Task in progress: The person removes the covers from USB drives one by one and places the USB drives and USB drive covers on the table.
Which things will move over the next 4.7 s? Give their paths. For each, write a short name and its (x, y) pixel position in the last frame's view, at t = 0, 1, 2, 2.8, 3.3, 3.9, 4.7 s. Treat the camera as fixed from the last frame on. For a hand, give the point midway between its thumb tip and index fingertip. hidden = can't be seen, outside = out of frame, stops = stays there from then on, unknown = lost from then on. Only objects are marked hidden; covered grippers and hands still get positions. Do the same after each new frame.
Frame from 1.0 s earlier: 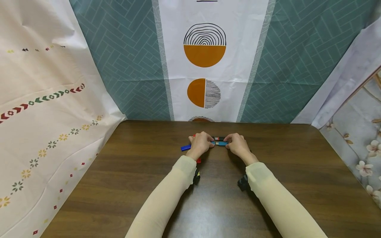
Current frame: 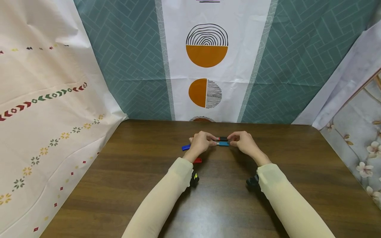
black USB drive: hidden (245, 152) (245, 152) (246, 152) (245, 151) (233, 148) (224, 145)
black USB cap: hidden (240, 152) (240, 152) (241, 152) (240, 151) (228, 146) (218, 145)
left hand: (216, 141) (221, 145) (227, 149) (231, 151) (231, 151) (225, 147) (216, 146)
right hand: (228, 141) (240, 147) (247, 150) (246, 153) (245, 153) (235, 149) (223, 147)

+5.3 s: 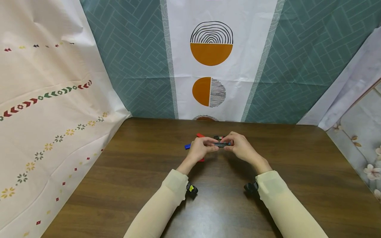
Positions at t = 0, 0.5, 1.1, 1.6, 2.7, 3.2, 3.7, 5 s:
right hand: (221, 146) (221, 143) (223, 144) (224, 145) (225, 145) (229, 143) stops

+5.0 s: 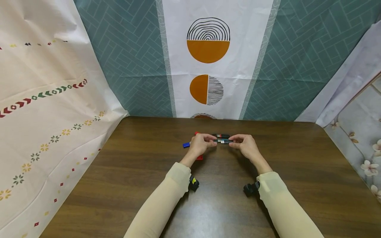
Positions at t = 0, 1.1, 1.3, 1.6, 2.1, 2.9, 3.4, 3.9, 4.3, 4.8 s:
left hand: (215, 141) (216, 145) (215, 145) (215, 146) (216, 146) (215, 145) (214, 143) (208, 143) (204, 145) (197, 148)
right hand: (228, 142) (226, 145) (225, 145) (225, 146) (225, 147) (226, 146) (226, 144) (224, 144) (219, 146) (215, 148)

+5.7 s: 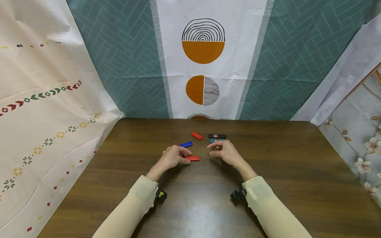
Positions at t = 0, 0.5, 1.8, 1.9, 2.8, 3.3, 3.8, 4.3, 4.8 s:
red USB drive: (194, 158) (194, 158) (208, 151) (211, 150) (219, 144) (217, 143) (214, 142) (216, 140) (216, 140)
red USB cap: (188, 158) (188, 159) (202, 152) (204, 150) (212, 144) (211, 142) stops
left hand: (190, 159) (189, 160) (204, 153) (206, 152) (213, 144) (211, 142) stops
right hand: (207, 151) (205, 152) (213, 149) (214, 148) (219, 145) (217, 143) stops

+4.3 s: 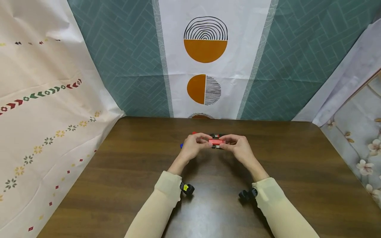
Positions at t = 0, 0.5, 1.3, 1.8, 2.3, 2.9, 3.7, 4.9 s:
red USB drive: (218, 141) (218, 141) (219, 141) (220, 140) (220, 140) (227, 137) (227, 142) (226, 149)
red USB cap: (211, 141) (211, 140) (212, 140) (213, 140) (212, 140) (206, 136) (210, 142) (212, 151)
left hand: (211, 142) (211, 141) (211, 141) (212, 140) (212, 140) (206, 136) (210, 143) (212, 152)
right hand: (218, 142) (219, 142) (219, 141) (221, 141) (221, 140) (229, 137) (228, 142) (227, 149)

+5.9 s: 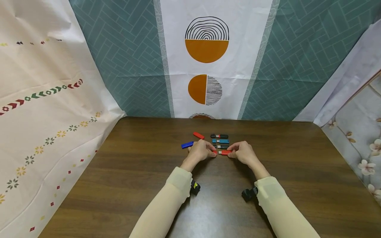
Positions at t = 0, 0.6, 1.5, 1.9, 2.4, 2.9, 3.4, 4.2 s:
left hand: (215, 154) (215, 153) (210, 147) (206, 144) (202, 141) (199, 137) (197, 133) (196, 134)
right hand: (227, 154) (227, 153) (227, 147) (225, 146) (221, 141) (218, 140) (214, 138) (214, 139)

